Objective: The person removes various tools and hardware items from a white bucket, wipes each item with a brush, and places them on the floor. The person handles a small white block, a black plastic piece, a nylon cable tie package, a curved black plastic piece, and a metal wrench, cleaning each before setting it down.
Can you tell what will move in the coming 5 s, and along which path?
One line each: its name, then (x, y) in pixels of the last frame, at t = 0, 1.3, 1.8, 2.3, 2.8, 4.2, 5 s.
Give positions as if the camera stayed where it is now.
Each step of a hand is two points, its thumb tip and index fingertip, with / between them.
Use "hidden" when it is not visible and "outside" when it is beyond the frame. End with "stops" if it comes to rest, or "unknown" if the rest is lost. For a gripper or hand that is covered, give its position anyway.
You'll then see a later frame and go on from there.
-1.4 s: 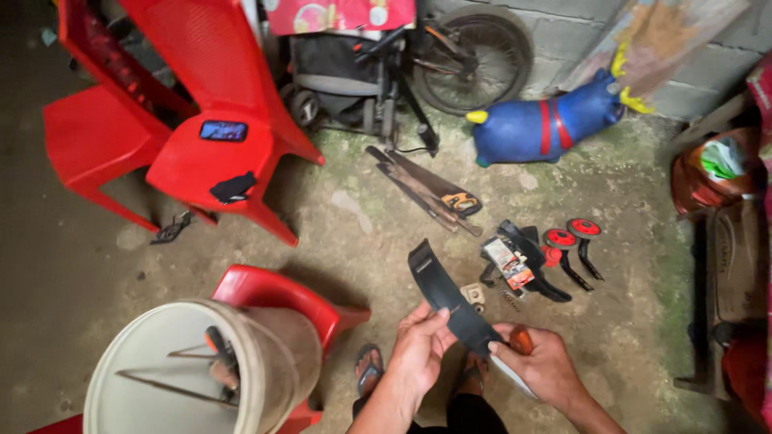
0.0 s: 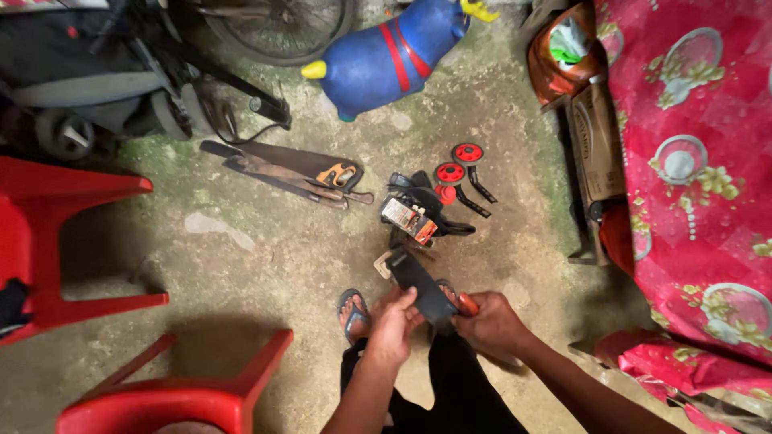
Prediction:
curved black plastic piece: (423, 289) (423, 219) stops
paintbrush with orange-brown handle: (473, 313) (454, 257) (433, 322) (435, 342) (409, 333) outside outside
left hand: (415, 288)/(412, 281) (428, 294)/(425, 288) (401, 315)/(395, 310) (364, 347)/(356, 341) (347, 376)/(317, 353) outside outside
right hand: (455, 320)/(459, 323) (454, 257)/(462, 265) (426, 329)/(438, 324) (423, 350)/(433, 336) (397, 350)/(396, 314) outside outside

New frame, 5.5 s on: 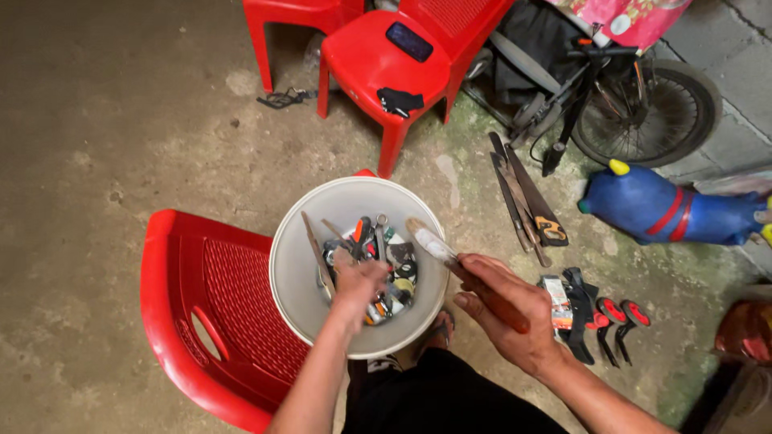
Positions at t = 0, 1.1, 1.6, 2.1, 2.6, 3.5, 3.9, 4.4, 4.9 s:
paintbrush with orange-brown handle: (461, 269) (417, 267) (417, 265) (415, 265) (421, 267) (567, 261) (636, 275) (613, 281) (582, 288)
small black metal bracket: hidden hidden hidden hidden hidden (443, 235) (490, 237) (513, 247) (497, 240)
left hand: (383, 267)/(387, 273) (352, 277)/(354, 280) (373, 282)/(369, 279) (372, 287)/(373, 283) (363, 268)/(361, 256) (440, 259)/(454, 253) (481, 263)/(495, 257) (505, 268)/(515, 266) (481, 232)/(489, 254)
right hand: (461, 301)/(468, 263) (419, 281)/(422, 257) (418, 275)/(422, 254) (417, 276)/(418, 255) (429, 269)/(425, 254) (597, 265)/(587, 240) (655, 294)/(662, 263) (616, 292)/(616, 272) (587, 302)/(582, 280)

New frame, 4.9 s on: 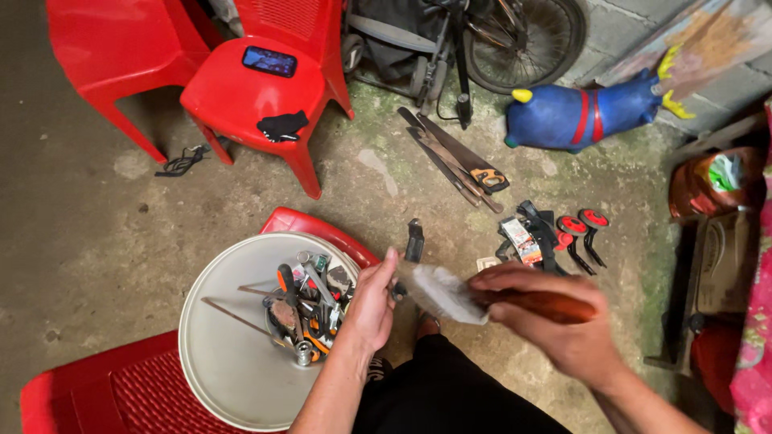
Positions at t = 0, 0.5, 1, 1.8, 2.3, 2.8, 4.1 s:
paintbrush with orange-brown handle: (489, 299) (493, 257) (490, 269) (499, 269) (494, 275) (452, 302) (431, 299)
small black metal bracket: (411, 251) (408, 260) (401, 263) (383, 258) (375, 267) (385, 270) (361, 249)
left hand: (391, 250)/(409, 267) (404, 282)/(413, 275) (397, 276)/(408, 271) (376, 271)/(380, 247) (382, 272)/(380, 248) (394, 287)/(387, 254) (364, 266)/(357, 240)
right hand: (497, 313)/(486, 290) (498, 273)/(495, 250) (502, 273)/(495, 249) (520, 277)/(511, 248) (510, 284)/(503, 253) (471, 329)/(462, 300) (433, 306)/(425, 285)

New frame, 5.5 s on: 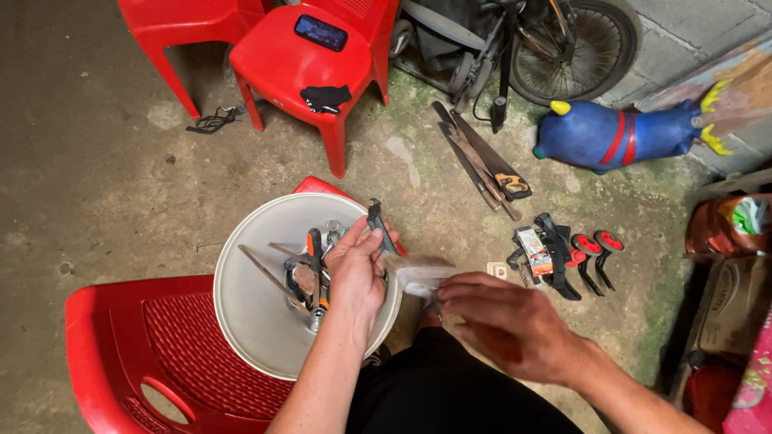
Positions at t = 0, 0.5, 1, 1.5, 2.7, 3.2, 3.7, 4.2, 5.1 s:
paintbrush with orange-brown handle: (446, 293) (489, 278) (486, 285) (473, 298) (482, 260) (470, 249) (466, 289) (457, 277) (494, 237)
small black metal bracket: (382, 234) (365, 237) (358, 232) (368, 257) (385, 278) (392, 278) (373, 254) (380, 264) (396, 257)
left hand: (376, 232)/(369, 216) (354, 233)/(356, 215) (351, 239)/(352, 217) (342, 230)/(368, 223) (382, 247)/(397, 245) (383, 244)/(395, 239) (362, 225)/(378, 222) (370, 229)/(389, 226) (389, 233)/(398, 223)
right hand: (457, 332)/(446, 306) (488, 305)/(480, 275) (497, 301)/(490, 279) (485, 316)/(476, 292) (488, 273)/(486, 254) (500, 267)/(489, 241) (473, 301)/(469, 283) (466, 296)/(463, 274) (505, 254)/(505, 232)

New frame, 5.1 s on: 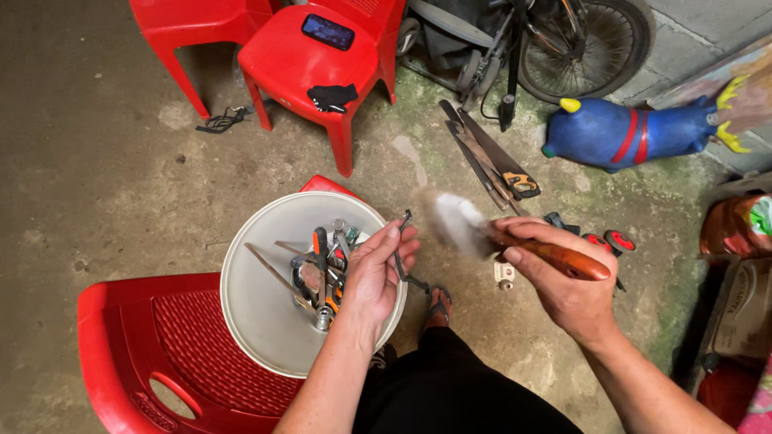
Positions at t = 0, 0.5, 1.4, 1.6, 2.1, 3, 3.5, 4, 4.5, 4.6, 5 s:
paintbrush with orange-brown handle: (497, 237) (484, 248) (490, 260) (488, 263) (479, 277) (507, 263) (486, 300) (492, 266) (457, 291) (462, 289) (468, 276)
small black metal bracket: (399, 257) (398, 264) (395, 246) (395, 247) (389, 237) (392, 245) (385, 262) (397, 273) (398, 290) (407, 285) (430, 274)
left hand: (393, 232)/(402, 222) (394, 239)/(403, 229) (394, 240)/(392, 221) (386, 243)/(385, 223) (377, 237)/(380, 222) (367, 239)/(372, 226) (376, 237)/(389, 235) (388, 249)/(404, 247) (390, 243)/(401, 265) (393, 245)/(406, 270) (424, 276)/(428, 266)
right hand: (508, 255)/(508, 232) (495, 258)/(494, 239) (494, 267)/(493, 249) (496, 277)/(495, 257) (479, 286)/(483, 267) (513, 279)/(515, 260) (502, 316)/(492, 289) (497, 280)/(499, 259) (469, 313)/(465, 283) (470, 306)/(467, 280) (477, 301)/(474, 274)

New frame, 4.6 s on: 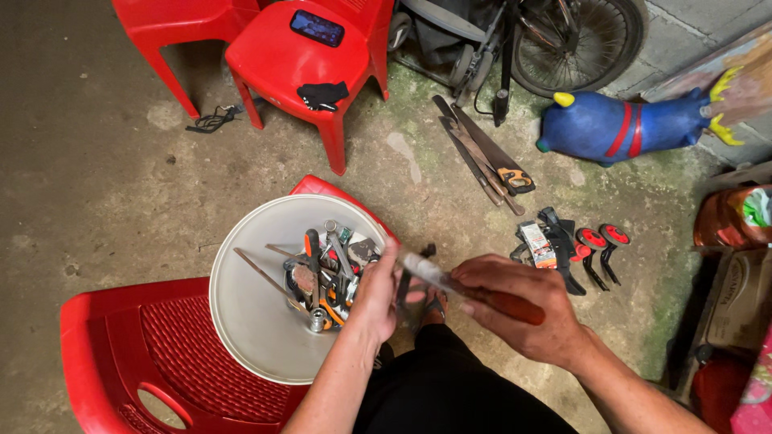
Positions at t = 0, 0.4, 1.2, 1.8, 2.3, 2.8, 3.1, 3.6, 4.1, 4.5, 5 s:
paintbrush with orange-brown handle: (458, 287) (464, 275) (486, 271) (488, 268) (481, 269) (453, 300) (470, 285) (472, 281) (479, 265) (493, 267) (513, 282)
small black metal bracket: (404, 283) (427, 272) (395, 251) (395, 251) (395, 254) (393, 264) (392, 265) (390, 266) (390, 267) (400, 266) (429, 255)
left hand: (389, 244)/(403, 268) (421, 275)/(425, 264) (398, 267)/(411, 233) (400, 264)/(411, 233) (398, 257)/(409, 235) (395, 245)/(405, 234) (395, 244)/(405, 232) (393, 243)/(404, 236) (392, 249)/(401, 240) (402, 252)/(409, 238) (444, 266)/(434, 238)
right hand: (467, 305)/(463, 278) (473, 299)/(470, 272) (496, 293)/(494, 268) (494, 287)/(497, 263) (484, 286)/(487, 264) (466, 327)/(458, 300) (481, 311)/(477, 284) (485, 307)/(478, 280) (485, 286)/(485, 261) (498, 281)/(498, 259) (495, 265)/(498, 255)

